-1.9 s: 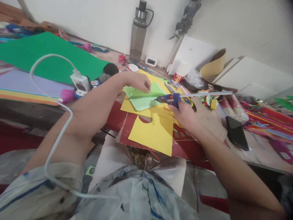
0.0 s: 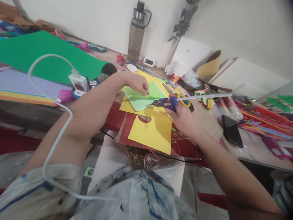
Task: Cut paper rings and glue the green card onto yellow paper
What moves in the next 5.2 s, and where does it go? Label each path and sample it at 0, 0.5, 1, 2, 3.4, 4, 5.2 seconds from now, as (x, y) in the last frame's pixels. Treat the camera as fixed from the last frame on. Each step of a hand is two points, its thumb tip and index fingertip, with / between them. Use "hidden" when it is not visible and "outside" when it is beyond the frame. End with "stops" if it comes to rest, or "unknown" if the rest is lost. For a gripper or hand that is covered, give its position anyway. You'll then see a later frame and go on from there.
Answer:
blue hot glue gun: (168, 102) (168, 99) (185, 99) (191, 96) hidden (180, 98) (181, 98)
bright lime green card: (146, 94) (146, 94) (148, 94) (154, 92) (149, 97) (149, 96) (138, 88)
pale mint green paper sheet: (141, 104) (141, 104) (141, 104) (156, 97) (159, 98) (164, 97) (164, 97)
left hand: (144, 95)/(145, 97) (144, 98)/(142, 99) (145, 100)/(143, 98) (158, 103)/(161, 97) (158, 101)/(159, 95) (159, 102)/(156, 98) (158, 98)/(157, 98)
right hand: (166, 109)/(167, 111) (166, 106)/(167, 107) (182, 104)/(183, 111) (186, 100)/(187, 103) unknown

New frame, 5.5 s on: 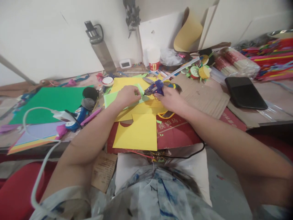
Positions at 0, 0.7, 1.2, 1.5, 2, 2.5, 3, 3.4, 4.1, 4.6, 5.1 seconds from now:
blue hot glue gun: (155, 88) (155, 88) (157, 88) (156, 89) (162, 83) (165, 79) (166, 78) (168, 75) stops
bright lime green card: (115, 97) (115, 97) (116, 96) (115, 96) (126, 93) (128, 92) (129, 92) (133, 97) stops
pale mint green paper sheet: (121, 102) (121, 102) (121, 102) (121, 102) (121, 102) (126, 99) (126, 99) (132, 100) stops
left hand: (138, 96)/(139, 97) (138, 97)/(139, 98) (139, 98)/(143, 98) (138, 99)/(142, 98) (138, 100)/(144, 99) (135, 102)/(146, 99) (140, 99)/(145, 94) (144, 104)/(148, 96) (139, 100)/(146, 95) (141, 97)/(144, 90) (137, 96)/(137, 89)
right hand: (155, 94)/(156, 94) (154, 95)/(155, 95) (156, 94)/(158, 94) (156, 95)/(157, 95) (161, 89)/(162, 89) (164, 86)/(164, 86) (164, 85)/(164, 84) stops

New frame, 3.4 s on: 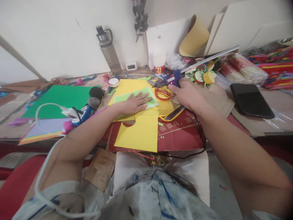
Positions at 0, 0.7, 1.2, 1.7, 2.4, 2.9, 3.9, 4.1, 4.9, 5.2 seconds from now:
blue hot glue gun: (172, 79) (171, 80) (172, 80) (172, 79) (169, 83) (171, 84) (171, 82) (170, 83) (163, 90) (163, 92)
bright lime green card: (136, 98) (137, 100) (136, 102) (137, 100) (140, 96) (140, 99) (139, 98) (139, 97) (141, 94) (142, 94)
left hand: (147, 105)/(152, 98) (143, 102)/(150, 98) (145, 99)/(148, 92) (141, 97)/(141, 90) (150, 98)/(148, 89) (139, 108)/(142, 99) (140, 110)/(142, 106) (137, 109)/(142, 106) (139, 96)/(139, 98) (139, 98)/(140, 98)
right hand: (169, 86)/(168, 87) (169, 87)/(168, 85) (169, 87)/(168, 86) (169, 86)/(169, 87) (165, 89)/(165, 87) (165, 89)/(167, 89) (166, 89)/(167, 89) (166, 89)/(167, 89) (160, 96)/(163, 97) (160, 99)/(163, 97)

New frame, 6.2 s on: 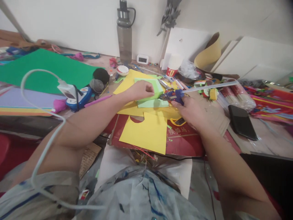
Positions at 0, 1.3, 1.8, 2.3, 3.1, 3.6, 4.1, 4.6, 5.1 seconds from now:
left hand: (152, 95)/(152, 96) (152, 96)/(157, 94) (150, 95)/(156, 92) (151, 96)/(156, 93) (153, 97)/(154, 97) (153, 96)/(154, 97) (152, 97)/(154, 97) (154, 99)/(156, 99) (149, 105)/(154, 101)

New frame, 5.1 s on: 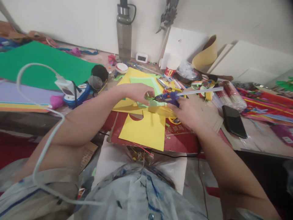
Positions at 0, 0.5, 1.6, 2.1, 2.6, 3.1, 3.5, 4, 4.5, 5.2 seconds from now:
blue hot glue gun: (169, 98) (166, 98) (155, 96) (155, 95) (161, 98) (159, 100) (161, 101) stops
left hand: (148, 103)/(152, 99) (143, 96)/(145, 97) (144, 94)/(146, 94) (145, 93)/(147, 93) (146, 95)/(147, 95) (145, 97)/(146, 97) (144, 97)/(145, 97) (144, 98)/(144, 97) (143, 99)/(143, 99) (143, 100)/(143, 100)
right hand: (167, 104)/(168, 105) (164, 104)/(166, 105) (154, 103)/(155, 102) (155, 103)/(156, 103) (159, 105)/(161, 105) (158, 106)/(156, 103) (160, 107)/(160, 104) (159, 107)/(159, 104) (159, 108)/(159, 105) (157, 109)/(158, 106)

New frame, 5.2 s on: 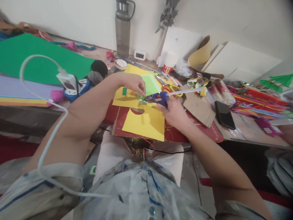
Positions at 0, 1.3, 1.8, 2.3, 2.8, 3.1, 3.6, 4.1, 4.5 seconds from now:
blue hot glue gun: (159, 98) (166, 98) (167, 98) (160, 99) (161, 99) (162, 100) (158, 99) (167, 98) (170, 98)
left hand: (143, 96)/(143, 96) (145, 99)/(149, 95) (146, 98)/(151, 97) stops
right hand: (157, 104)/(157, 101) (165, 104)/(166, 102) (166, 104)/(167, 102) (156, 105)/(158, 104) (158, 105)/(159, 103) (158, 104)/(160, 104) (155, 105)/(157, 104) (165, 104)/(165, 103) (167, 103)/(168, 102)

